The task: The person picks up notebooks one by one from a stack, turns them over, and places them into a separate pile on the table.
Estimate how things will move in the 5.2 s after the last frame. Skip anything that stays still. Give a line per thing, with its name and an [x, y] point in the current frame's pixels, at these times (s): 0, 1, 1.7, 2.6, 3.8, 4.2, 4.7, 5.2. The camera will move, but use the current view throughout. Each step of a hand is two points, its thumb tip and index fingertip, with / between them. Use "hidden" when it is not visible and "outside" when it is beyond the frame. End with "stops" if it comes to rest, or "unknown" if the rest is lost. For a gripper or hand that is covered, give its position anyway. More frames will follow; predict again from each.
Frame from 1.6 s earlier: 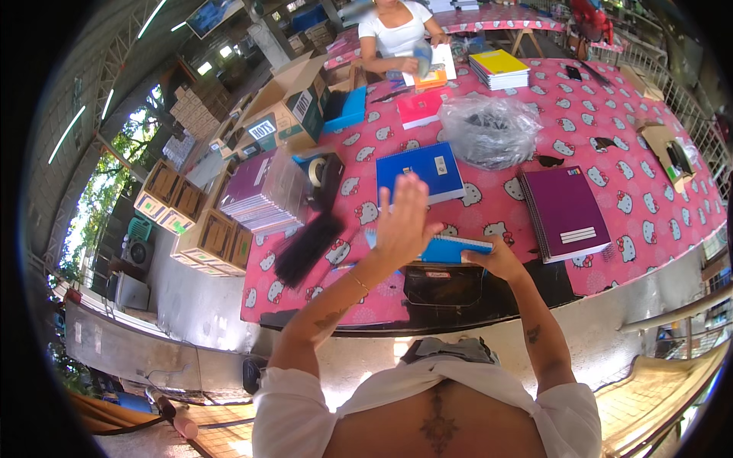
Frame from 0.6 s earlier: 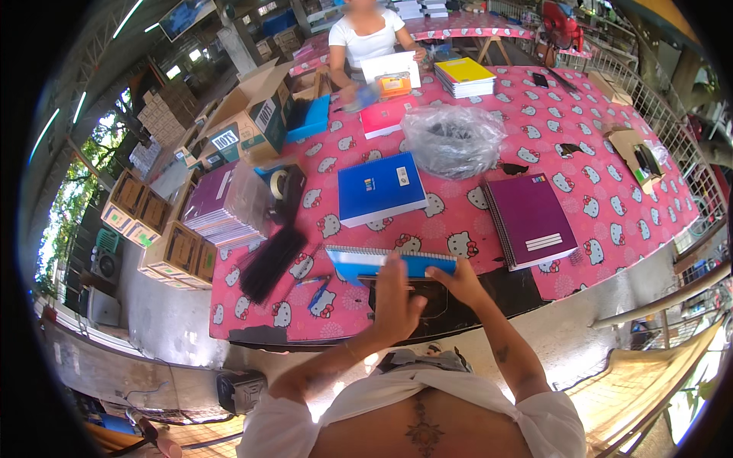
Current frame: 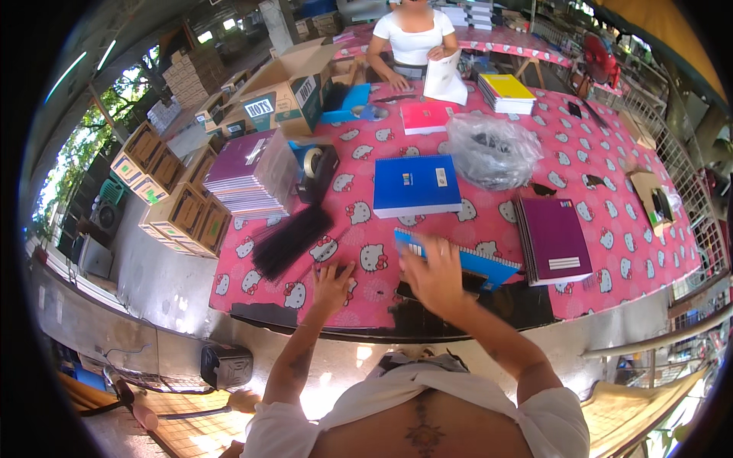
light blue spiral notebook: [458, 260] [459, 251] [547, 244] [558, 235] stops
dark blue notebook: [416, 183] [416, 183] [416, 183] [418, 178] [480, 244] [482, 254] [464, 248] [457, 264]
blue-handled pliers: [336, 273] [363, 261] [356, 279] stops
left hand: [351, 281]/[349, 262] [370, 267]/[373, 251] [391, 207]/[388, 191] [411, 196]/[411, 193] [429, 229]/[432, 216] [433, 237]/[437, 230] [418, 237]/[421, 219] [350, 242]/[348, 229]
right hand: [408, 263]/[403, 249] [473, 251]/[478, 237] [574, 232]/[582, 228] [455, 215]/[462, 196] [511, 280]/[519, 259] [510, 284]/[514, 272] [488, 280]/[496, 266] [483, 281]/[504, 262]

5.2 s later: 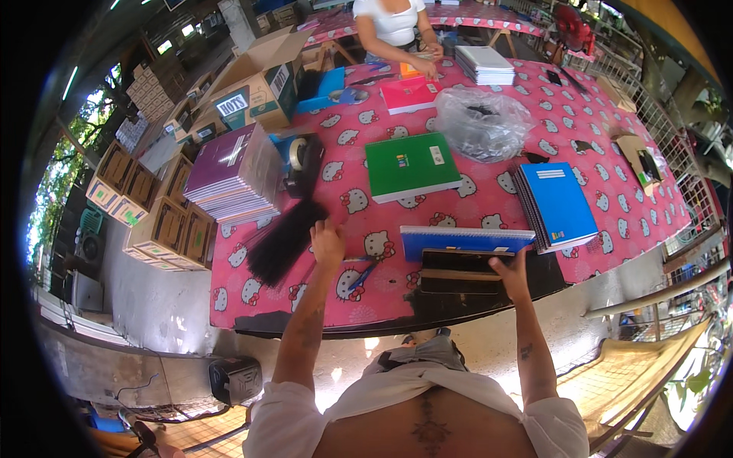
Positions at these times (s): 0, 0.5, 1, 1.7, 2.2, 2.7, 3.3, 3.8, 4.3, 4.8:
dark blue notebook: [466, 242] [470, 241] [471, 237] [472, 240] [473, 242] [471, 242] [462, 235] [453, 237] [460, 236] [484, 237]
left hand: [347, 234]/[343, 221] [389, 240]/[390, 228] [394, 226]/[393, 222] [395, 223]/[391, 224] [393, 223]/[388, 220] [408, 226]/[406, 211] [431, 255]/[410, 218] [430, 260]/[418, 222] [438, 215]/[412, 176] [459, 241]/[447, 210]
right hand: [494, 255]/[510, 233] [414, 230]/[412, 219] [416, 229]/[409, 213] [418, 227]/[412, 218] [416, 225]/[414, 220] [420, 226]/[418, 220] [442, 226]/[439, 218] [449, 229]/[444, 218] [460, 237]/[458, 227] [505, 231]/[510, 194]

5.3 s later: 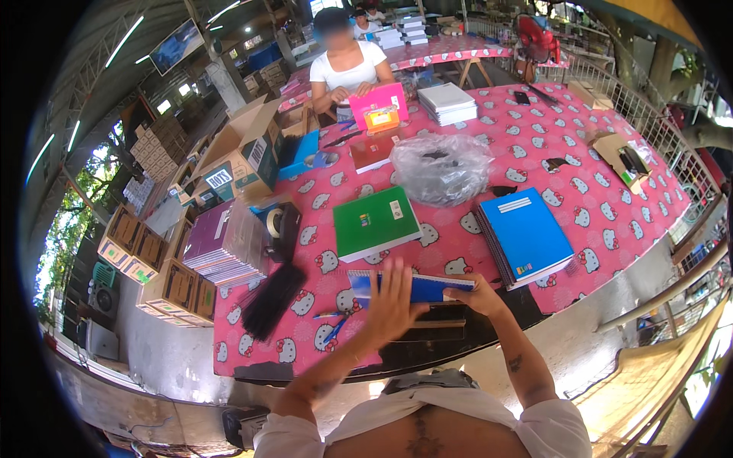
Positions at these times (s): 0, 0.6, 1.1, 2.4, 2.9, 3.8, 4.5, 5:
dark blue notebook: [417, 289] [411, 282] [402, 284] [410, 297] [411, 291] [335, 311] [545, 200] [525, 234]
blue-handled pliers: [336, 324] [336, 324] [336, 324] [323, 312] [339, 309] hidden [329, 326] [329, 326]
left hand: [427, 301]/[412, 268] [440, 300]/[426, 262] [457, 308]/[447, 267] [337, 318]/[331, 304] [327, 300]/[347, 298] [333, 323]/[328, 308] [499, 204]/[478, 177] [502, 234]/[492, 225]
right hand: [446, 293]/[440, 281] [443, 294]/[438, 283] [443, 294]/[437, 282] [358, 292]/[353, 271] [357, 286]/[356, 276] [351, 309]/[330, 291] [576, 226]/[574, 225] [555, 243]/[559, 232]

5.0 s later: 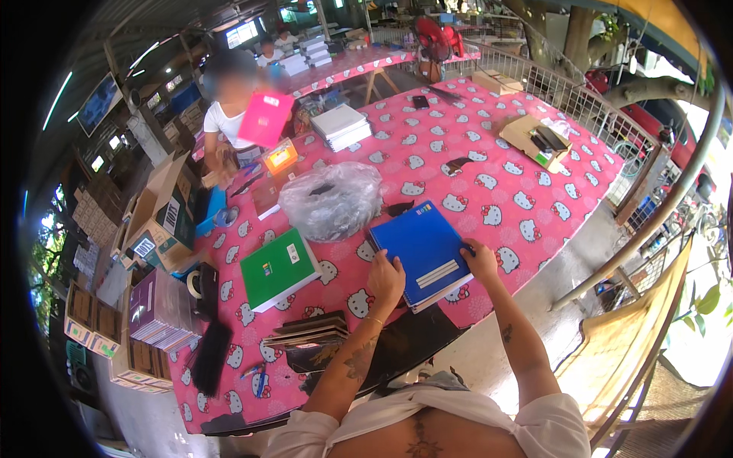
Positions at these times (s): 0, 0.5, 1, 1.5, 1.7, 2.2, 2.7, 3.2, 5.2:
green notebook: [278, 268] [278, 268] [278, 268] [279, 266] [275, 266] [267, 289] [319, 313] [318, 322] [321, 327]
black slotted notebook stand: [312, 340] [312, 340] [312, 340] [308, 339] [303, 361] stops
left hand: [398, 257]/[386, 250] [399, 205]/[387, 205] [387, 210]/[377, 205] [293, 288]/[291, 278] [287, 284]/[287, 275] [242, 294]/[236, 282] [274, 328]/[271, 318] [275, 340]/[270, 329] [260, 336]/[258, 331]
right hand: [462, 251]/[465, 238] [460, 281]/[451, 285] [449, 298]/[440, 304] [335, 342]/[325, 325] [320, 325]/[317, 299] [310, 296]/[302, 277] [364, 317]/[358, 306] [347, 332]/[348, 320] [272, 337]/[264, 329]

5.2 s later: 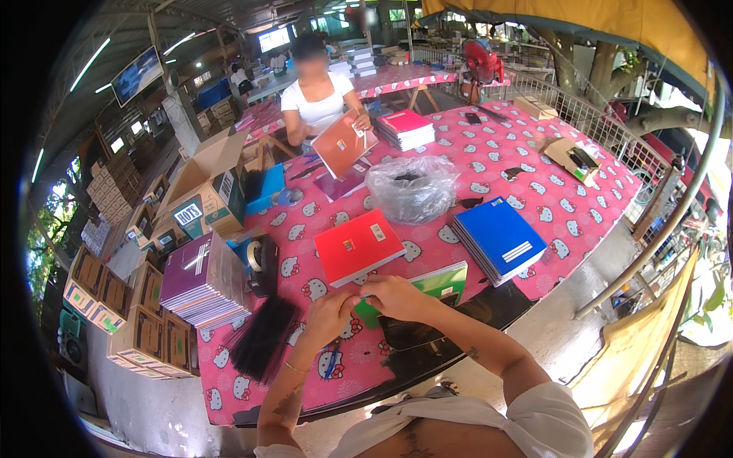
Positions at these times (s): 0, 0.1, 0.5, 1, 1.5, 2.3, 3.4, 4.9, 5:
green notebook: [426, 291] [428, 289] [405, 294] [399, 291] [408, 290] [420, 293] [398, 292] [421, 312] [422, 314]
blue-handled pliers: [332, 361] [332, 361] [332, 361] [332, 361] [332, 361] [332, 361] [332, 361] [340, 340] [343, 342]
left hand: [356, 302]/[352, 298] [357, 302]/[351, 297] [388, 324]/[359, 298] [402, 344]/[386, 313] [405, 312]/[385, 280] [411, 300]/[401, 283] [438, 296]/[423, 261] [330, 333]/[344, 331] [332, 333]/[349, 332]
right hand: [371, 303]/[363, 294] [375, 302]/[367, 293] [389, 294]/[382, 288] [405, 288]/[398, 278] [410, 289]/[408, 280] [439, 292]/[430, 272] [430, 295]/[422, 283] [366, 301]/[368, 295] [365, 302]/[367, 297]

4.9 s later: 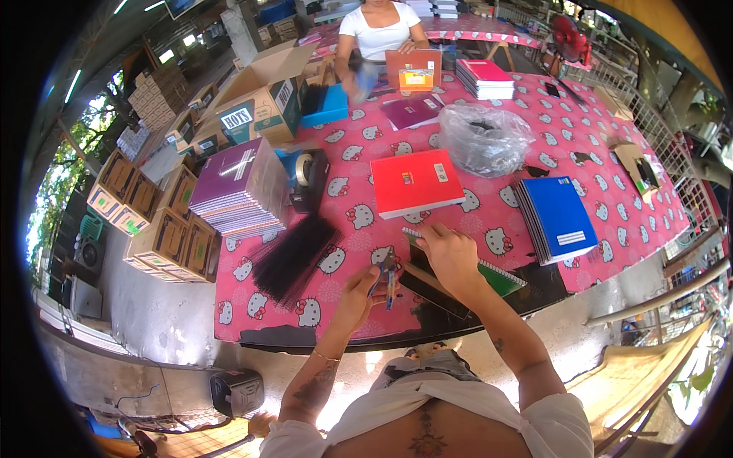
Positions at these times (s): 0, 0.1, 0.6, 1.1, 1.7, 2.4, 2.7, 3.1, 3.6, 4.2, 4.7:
green notebook: [475, 269] [477, 272] [474, 277] [462, 256] [548, 217] [561, 211] stops
red notebook: [416, 181] [416, 181] [416, 181] [416, 181] [416, 181] [412, 182] [414, 177] [413, 180] [404, 179] [468, 190] [476, 264]
blue-handled pliers: [386, 278] [391, 281] [387, 271] [366, 287] stops
black slotted notebook stand: [438, 289] [438, 289] [438, 289] [438, 289] [438, 278] [451, 283] [458, 285] stops
left hand: [374, 266]/[388, 267] [377, 267]/[393, 270] [378, 258]/[396, 264] [364, 286]/[364, 273] [395, 244]/[398, 245] [415, 209]/[415, 197] [419, 205]/[420, 193] [418, 202]/[418, 198] [404, 193]/[400, 194] [405, 188]/[411, 174] [439, 258]/[436, 241]
right hand: [422, 242]/[426, 236] [421, 243]/[425, 237] [419, 250]/[420, 242] [472, 265]/[470, 252] [573, 206]/[575, 199] [467, 302]/[458, 269] [467, 235]/[463, 218] [465, 230]/[462, 219] [443, 205]/[449, 182] [517, 232]/[514, 212] [500, 281]/[507, 262]

